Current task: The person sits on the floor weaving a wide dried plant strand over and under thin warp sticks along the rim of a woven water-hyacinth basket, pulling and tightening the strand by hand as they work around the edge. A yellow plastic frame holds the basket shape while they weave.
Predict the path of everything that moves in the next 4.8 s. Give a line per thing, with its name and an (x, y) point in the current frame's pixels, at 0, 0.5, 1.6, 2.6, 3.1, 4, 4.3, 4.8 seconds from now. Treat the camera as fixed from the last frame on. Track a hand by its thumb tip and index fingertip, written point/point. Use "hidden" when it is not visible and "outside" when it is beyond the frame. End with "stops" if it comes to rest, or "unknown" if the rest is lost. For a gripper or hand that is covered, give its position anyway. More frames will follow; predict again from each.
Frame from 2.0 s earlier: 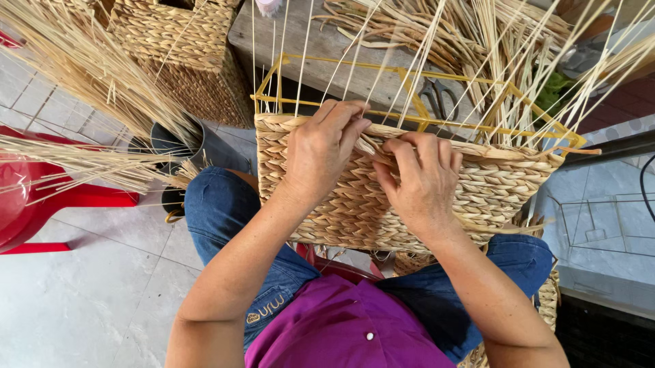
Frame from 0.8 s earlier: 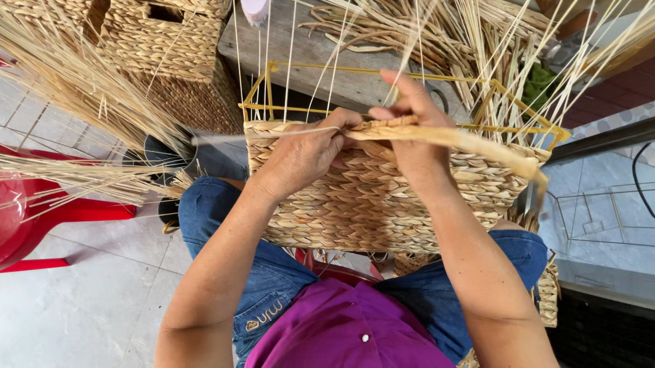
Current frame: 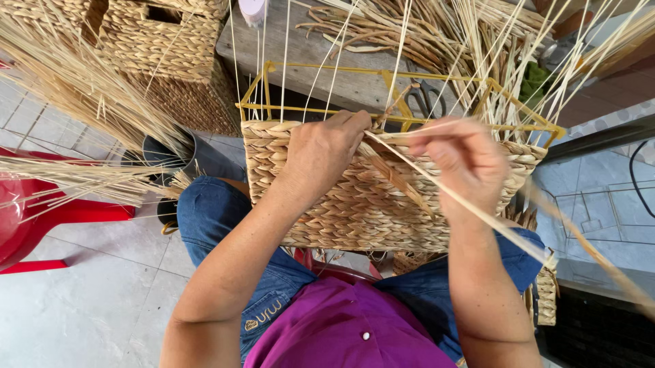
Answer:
dried hyacinth strand with brown tapered tip: (397, 180) (384, 169) (407, 153) (404, 180) (417, 201) (424, 202) (394, 167) (421, 161)
long wide dried hyacinth strand: (522, 184) (500, 242) (496, 145) (460, 96) (491, 100) (463, 154) (464, 151) (544, 145)
left hand: (361, 130)/(360, 125) (369, 133)/(372, 124) (371, 138)/(377, 122) (368, 123)/(368, 119) (381, 130)/(377, 124) (364, 130)/(359, 114) (364, 129)/(365, 109) (399, 141)/(396, 130)
right hand: (429, 143)/(430, 129) (372, 140)/(389, 133) (428, 158)/(425, 146) (420, 112)/(420, 112) (421, 150)/(427, 125) (468, 165)/(482, 154) (390, 185)/(405, 158) (430, 147)/(436, 139)

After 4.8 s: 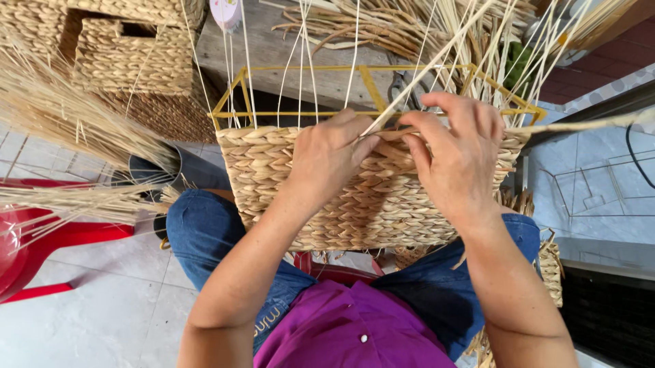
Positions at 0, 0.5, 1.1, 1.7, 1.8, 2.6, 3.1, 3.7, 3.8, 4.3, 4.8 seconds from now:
dried hyacinth strand with brown tapered tip: (401, 155) (458, 190) (382, 153) (381, 158) (380, 159) (379, 158) (379, 158) (379, 164) (380, 165) (386, 170) (391, 176)
long wide dried hyacinth strand: (522, 129) (515, 108) (471, 209) (365, 217) (363, 219) (443, 201) (348, 224) (383, 189) (388, 174) (373, 160) (405, 129)
left hand: (378, 138)/(374, 126) (365, 152)/(361, 140) (364, 145)/(364, 122) (365, 139)/(366, 116) (364, 144)/(367, 122) (370, 133)/(368, 109) (369, 137)/(366, 108) (368, 137)/(363, 115) (368, 141)/(365, 114) (373, 141)/(367, 113) (369, 134)/(363, 124)
right hand: (409, 141)/(413, 133) (376, 144)/(377, 130) (389, 130)/(394, 113) (385, 119)/(395, 114) (385, 119)/(395, 114) (386, 115)/(396, 112) (394, 125)/(401, 115) (399, 121)/(406, 121) (394, 123)/(403, 117) (403, 126)/(414, 123) (430, 142)/(435, 134)

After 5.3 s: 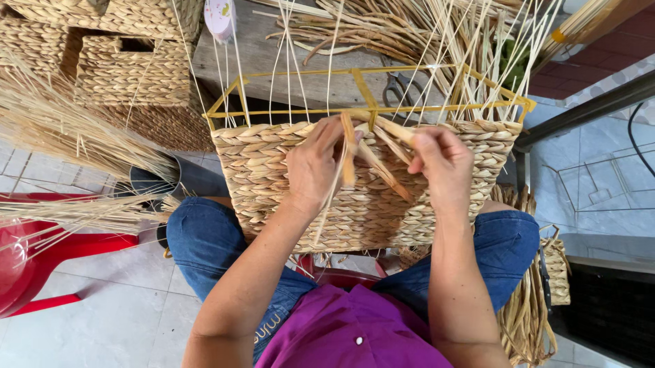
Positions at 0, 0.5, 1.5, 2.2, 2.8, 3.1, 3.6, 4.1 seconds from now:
dried hyacinth strand with brown tapered tip: (384, 172) (393, 182) (392, 174) (414, 188) (413, 182) (410, 186) (455, 104) (427, 93)
long wide dried hyacinth strand: (396, 131) (432, 127) (453, 126) (500, 141) (516, 137) (465, 134) (514, 153) (400, 141)
left hand: (358, 135)/(346, 125) (354, 135)/(348, 124) (344, 125)/(350, 106) (330, 139)/(337, 117) (342, 141)/(357, 121) (353, 159)/(386, 125) (384, 125)/(384, 114) (375, 125)/(377, 122)
right hand: (422, 136)/(417, 137) (471, 142)/(465, 144) (509, 160)/(507, 148) (557, 142)/(549, 138) (537, 160)/(534, 155) (413, 198)/(418, 179) (427, 122)/(418, 103) (433, 115)/(428, 112)

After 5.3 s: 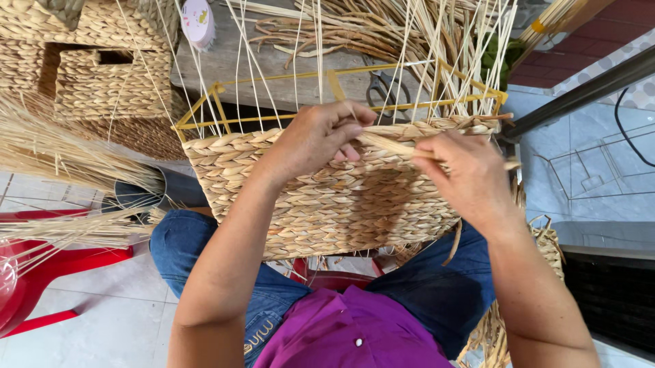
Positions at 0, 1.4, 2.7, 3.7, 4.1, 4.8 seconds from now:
woven water-hyacinth basket on yellow frame: (338, 178) (337, 175) (338, 172) (335, 175) (332, 175) (305, 174)
dried hyacinth strand with brown tapered tip: (450, 124) (395, 146) (435, 83) (420, 129) (416, 127) (404, 129)
long wide dried hyacinth strand: (404, 149) (428, 126) (404, 132) (423, 167) (424, 164) (414, 170)
left hand: (365, 129)/(371, 121) (381, 129)/(387, 113) (385, 120)/(376, 114) (395, 121)/(400, 120) (377, 120)/(383, 99) (191, 191)/(179, 186)
right hand: (411, 158)/(419, 150) (438, 133)/(446, 112) (420, 141)/(415, 133) (430, 132)/(446, 123) (429, 130)/(451, 130) (568, 243)/(564, 242)

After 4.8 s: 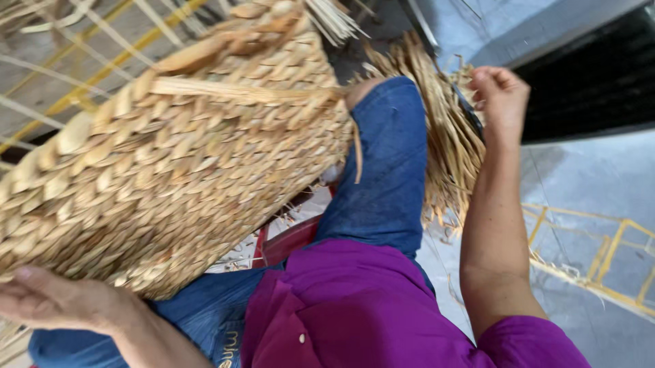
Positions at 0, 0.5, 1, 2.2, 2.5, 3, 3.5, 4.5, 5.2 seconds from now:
woven water-hyacinth basket on yellow frame: (174, 158) (175, 144) (162, 149) (154, 151) (155, 152) (154, 152) (149, 150) (158, 153) (155, 154)
dried hyacinth strand with brown tapered tip: (220, 46) (220, 46) (220, 46) (250, 30) (235, 42) hidden hidden hidden hidden
long wide dried hyacinth strand: (251, 94) (251, 94) (251, 94) (279, 78) (272, 84) (272, 97) (239, 80) outside (263, 65)
long golden dried hyacinth strand: hidden (449, 106) (445, 76) outside (333, 4) (324, 0) (340, 32) (355, 48) outside
left hand: (30, 269)/(15, 272) (31, 271)/outside (213, 186)/(199, 161) (173, 62)/(150, 41) (173, 71)/(154, 62) (193, 98)/(175, 88) (169, 50)/(141, 41) (185, 48)/(166, 45) (184, 37)/(174, 32)
right hand: (475, 68)/(472, 69) (437, 105)/(443, 107) (463, 125)/(465, 107) (360, 3)/outside (236, 37)/(228, 21) (198, 58)/(181, 34) (207, 70)/(208, 48) (207, 28)/(175, 7) outside/(219, 2)

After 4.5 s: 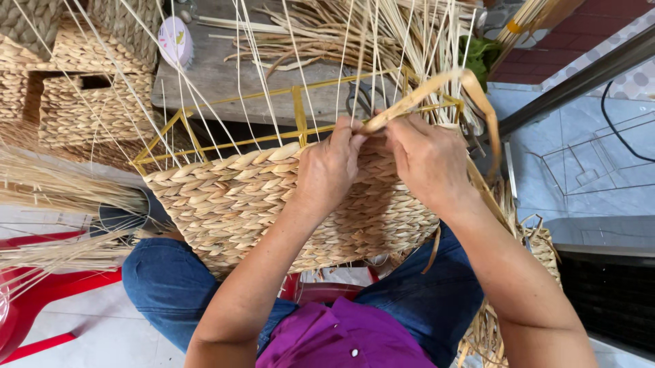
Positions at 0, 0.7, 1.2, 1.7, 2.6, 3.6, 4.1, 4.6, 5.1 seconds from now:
long wide dried hyacinth strand: (435, 82) (399, 165) (413, 136) (420, 136) (394, 140) (410, 151) (418, 157) (418, 161) (414, 156)
long golden dried hyacinth strand: (486, 194) (477, 101) (450, 213) (458, 221) (466, 99) (476, 149) (538, 142) (439, 138) (439, 136)
left hand: (362, 136)/(354, 130) (369, 132)/(365, 126) (377, 133)/(380, 127) (364, 141)/(363, 111) (375, 132)/(370, 123) (377, 139)/(380, 124) (391, 127)/(384, 120) (398, 133)/(402, 124) (383, 140)/(376, 117)
right hand: (389, 135)/(380, 118) (434, 131)/(410, 128) (436, 136)/(447, 127) (425, 178)/(439, 163) (414, 145)/(403, 122) (406, 115)/(404, 106) (480, 128)/(461, 104) (459, 139)/(464, 126) (430, 161)/(457, 143)

